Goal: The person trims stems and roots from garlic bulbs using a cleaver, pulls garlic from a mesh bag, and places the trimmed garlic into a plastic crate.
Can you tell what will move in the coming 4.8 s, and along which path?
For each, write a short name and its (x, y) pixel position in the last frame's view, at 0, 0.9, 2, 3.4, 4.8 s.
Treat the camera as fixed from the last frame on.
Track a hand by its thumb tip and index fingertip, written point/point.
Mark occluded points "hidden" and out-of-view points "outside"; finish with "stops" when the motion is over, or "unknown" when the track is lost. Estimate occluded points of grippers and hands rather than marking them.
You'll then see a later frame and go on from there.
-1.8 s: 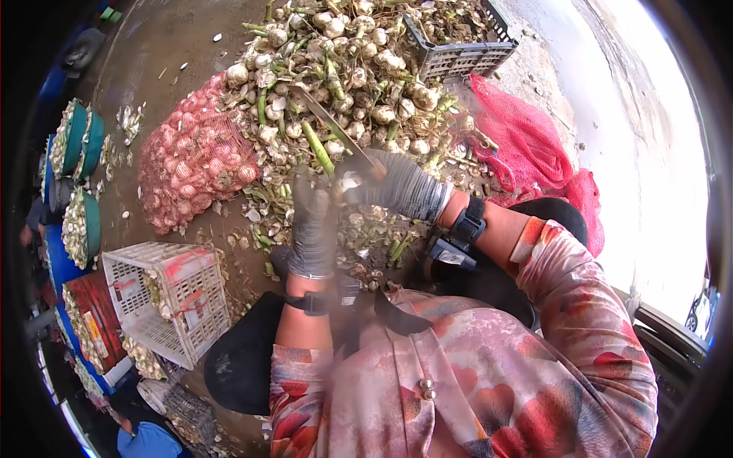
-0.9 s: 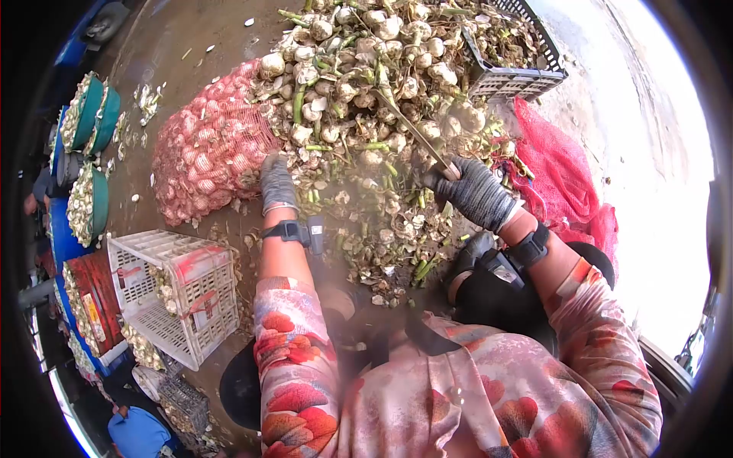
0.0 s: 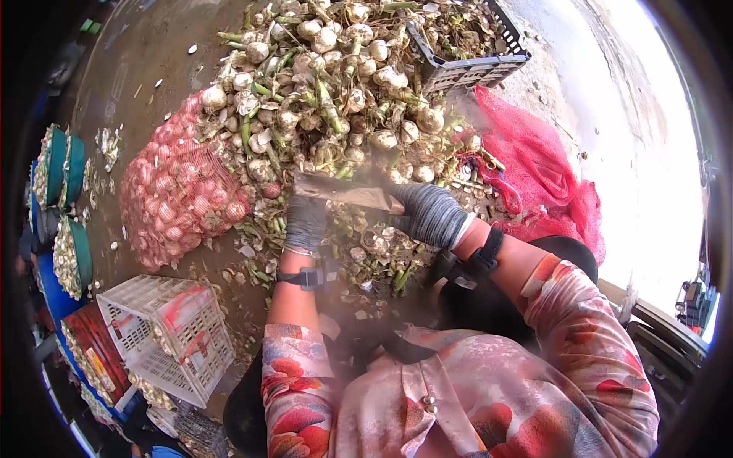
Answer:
steel cleaver: (341, 192) (356, 187) (356, 177) (396, 124) (371, 121)
left hand: (321, 194)/(318, 177) (369, 259)/(368, 238) (140, 304)/(141, 279) (391, 251)/(360, 202) (307, 188)/(295, 162)
right hand: (386, 217)/(392, 199) (385, 252)/(392, 239) (410, 214)/(421, 203) (376, 205)/(390, 207) (388, 194)/(393, 182)

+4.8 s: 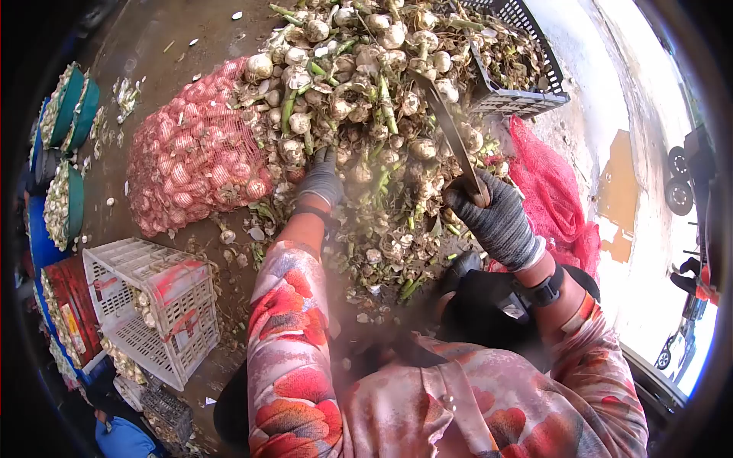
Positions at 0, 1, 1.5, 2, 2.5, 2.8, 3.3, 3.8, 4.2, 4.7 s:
steel cleaver: (448, 128) (396, 159) (417, 193) (376, 231) (381, 188) (441, 155) (508, 109) (568, 112) (549, 125) (528, 104)
left hand: (338, 180)/(330, 151) (139, 439)/(143, 419) (270, 415)/(261, 416) (278, 401)/(270, 393) (130, 281)/(124, 254) (298, 52)/(278, 32) (350, 122)/(355, 88) (393, 127)/(381, 103) (375, 192)/(368, 161) (343, 118)/(319, 99)
right hand: (451, 202)/(455, 191) (419, 215)/(422, 211) (437, 222)/(436, 222) (414, 268)/(418, 254) (407, 257)/(415, 246) (444, 215)/(453, 213) (484, 188)/(485, 177) (533, 176)/(526, 174) (524, 201)/(519, 194) (502, 178)/(498, 175)

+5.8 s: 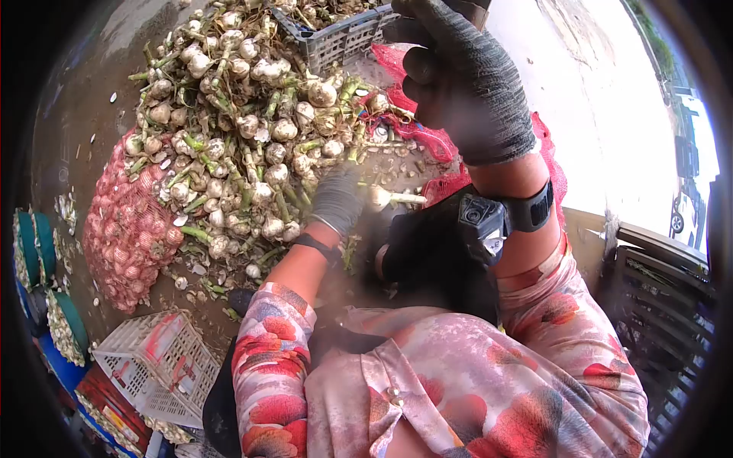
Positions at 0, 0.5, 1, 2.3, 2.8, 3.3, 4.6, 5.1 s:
steel cleaver: (472, 9) outside (534, 11) (184, 247) (178, 178) (179, 273) (199, 156) (228, 171)
garlic bulb: hidden hidden hidden hidden (211, 279) (189, 286) hidden hidden
left hand: (363, 186)/(359, 165) (359, 123)/(351, 115) (386, 137)/(375, 133) (245, 240)/(238, 231) (229, 266)/(191, 253) (207, 283)/(196, 261) (254, 215)/(234, 197) (241, 215)/(226, 199)
right hand: (413, 60)/(402, 5) (479, 13)/(451, 9) (527, 28)/(494, 25) (244, 268)/(257, 237) (218, 246)/(243, 229) (223, 273)/(232, 251) (242, 194)/(258, 178) (273, 196)/(282, 177)

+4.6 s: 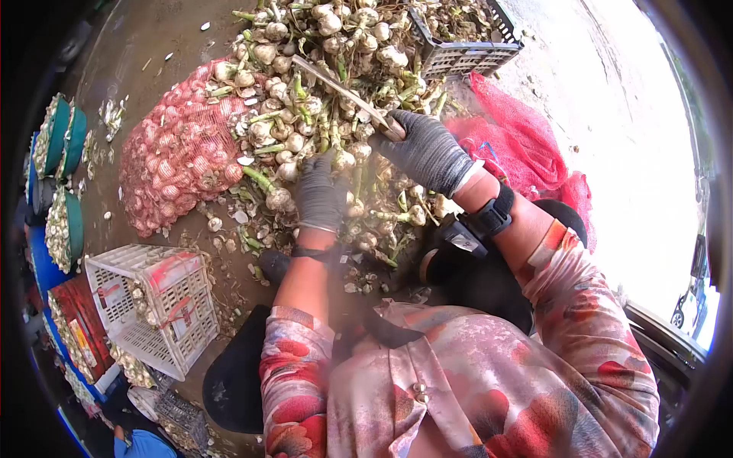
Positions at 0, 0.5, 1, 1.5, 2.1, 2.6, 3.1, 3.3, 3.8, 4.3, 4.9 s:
steel cleaver: (341, 92) (353, 120) (350, 154) (359, 81) (287, 226) (318, 226) (291, 245) (304, 235) (338, 112) (311, 172) (317, 115)
large garlic bulb with green stem: hidden hidden (310, 192) (297, 160) (296, 180) (309, 208) (285, 200) (287, 205) (121, 308) hidden hidden
garlic bulb with thick green stem: (278, 199) (278, 199) (278, 199) (278, 199) (278, 199) (278, 199) (278, 199) (278, 199) (278, 199) (269, 200) (330, 250)
left hand: (345, 174)/(331, 150) (316, 175)/(306, 155) (319, 199)/(319, 187) (282, 199)/(268, 174) (319, 201)/(317, 180) (343, 215)/(300, 177) (310, 220)/(276, 200) (318, 216)/(281, 194) (118, 307)/(127, 284) (271, 185)/(272, 187) (341, 209)/(346, 192)
right hand: (373, 141)/(386, 136) (391, 157)/(398, 146) (382, 179)/(387, 173) (351, 138)/(354, 145) (356, 211)/(350, 193) (371, 199)/(367, 185) (365, 233)/(351, 218) (370, 222)/(357, 207) (366, 152)/(375, 141) (351, 185)/(362, 172) (348, 172)/(357, 169)

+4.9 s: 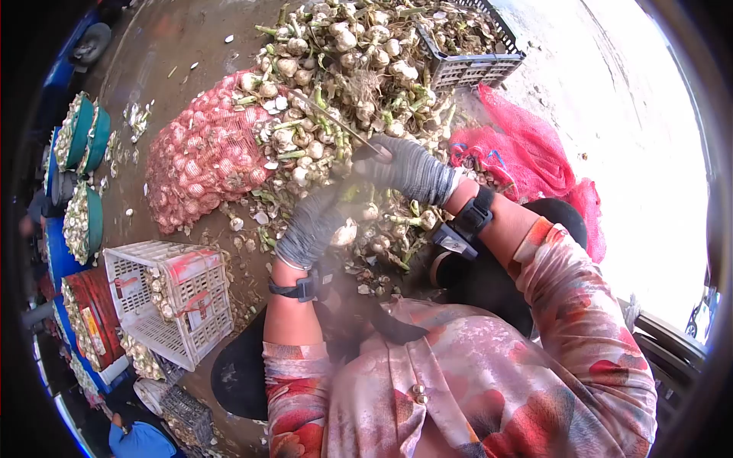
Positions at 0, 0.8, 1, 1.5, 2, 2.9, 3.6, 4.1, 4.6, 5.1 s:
steel cleaver: (334, 120) (323, 226) (330, 223) (329, 198) (355, 98) (321, 131) (336, 184) (325, 126) (320, 190) (366, 161)
garlic bulb with thick green stem: (342, 232) (331, 186) (329, 189) (311, 200) (163, 316) hidden hidden hidden hidden hidden
white garlic bulb: hidden hidden hidden hidden hidden hidden hidden (339, 202) (326, 205) (313, 208)
left hand: (353, 199)/(359, 186) (338, 207)/(332, 185) (342, 205)/(331, 182) (348, 212)/(316, 187) (164, 268)/(168, 254) (146, 245)/(138, 269) (324, 191)/(323, 185) (364, 193)/(350, 174) (339, 188)/(329, 169) (338, 214)/(305, 188)
right hand: (360, 169)/(369, 168) (392, 217)/(380, 205) (390, 208)/(381, 197) (379, 193)/(380, 184) (372, 140)/(382, 139) (350, 161)/(355, 148) (377, 196)/(382, 186) (348, 180)/(362, 173) (377, 193)/(378, 183) (405, 171)/(407, 168)

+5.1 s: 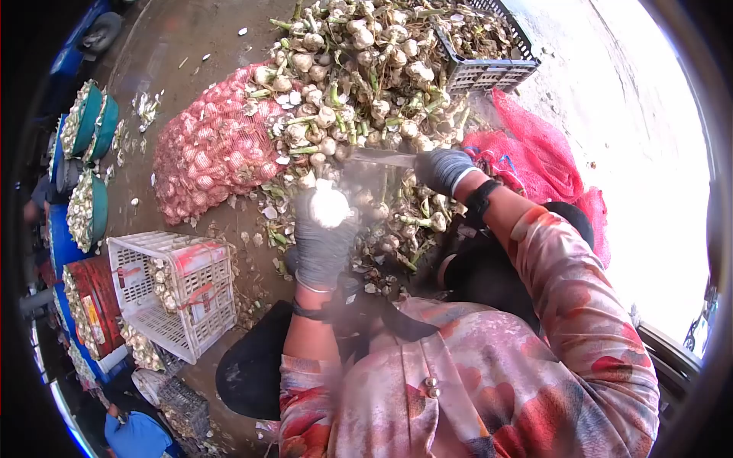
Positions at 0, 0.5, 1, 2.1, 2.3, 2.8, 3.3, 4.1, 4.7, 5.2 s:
steel cleaver: (380, 160) (376, 93) (349, 156) (342, 149) (317, 194) (359, 115) (352, 148) (373, 94) (335, 220) (370, 102)
garlic bulb with stem: hidden hidden (335, 145) (350, 195) (346, 211) hidden hidden hidden hidden hidden
garlic bulb with pale green stem: hidden hidden hidden hidden hidden hidden (306, 167) (335, 160) (333, 188) (142, 274)
left hand: (354, 213)/(321, 185) (305, 151)/(297, 145) (343, 155)/(335, 146) (328, 176)/(355, 165) (347, 189)/(346, 181) (209, 180)/(210, 172) (309, 151)/(300, 145) (346, 176)/(330, 152) (345, 213)/(342, 196) (145, 258)/(155, 239)
right hand: (419, 172)/(421, 169) (392, 144)/(399, 139) (393, 169)/(395, 162) (356, 200)/(358, 178) (366, 208)/(364, 182) (386, 154)/(395, 153) (384, 167)/(395, 160) (370, 153)/(378, 174) (399, 209)/(389, 199) (399, 145)/(411, 139)

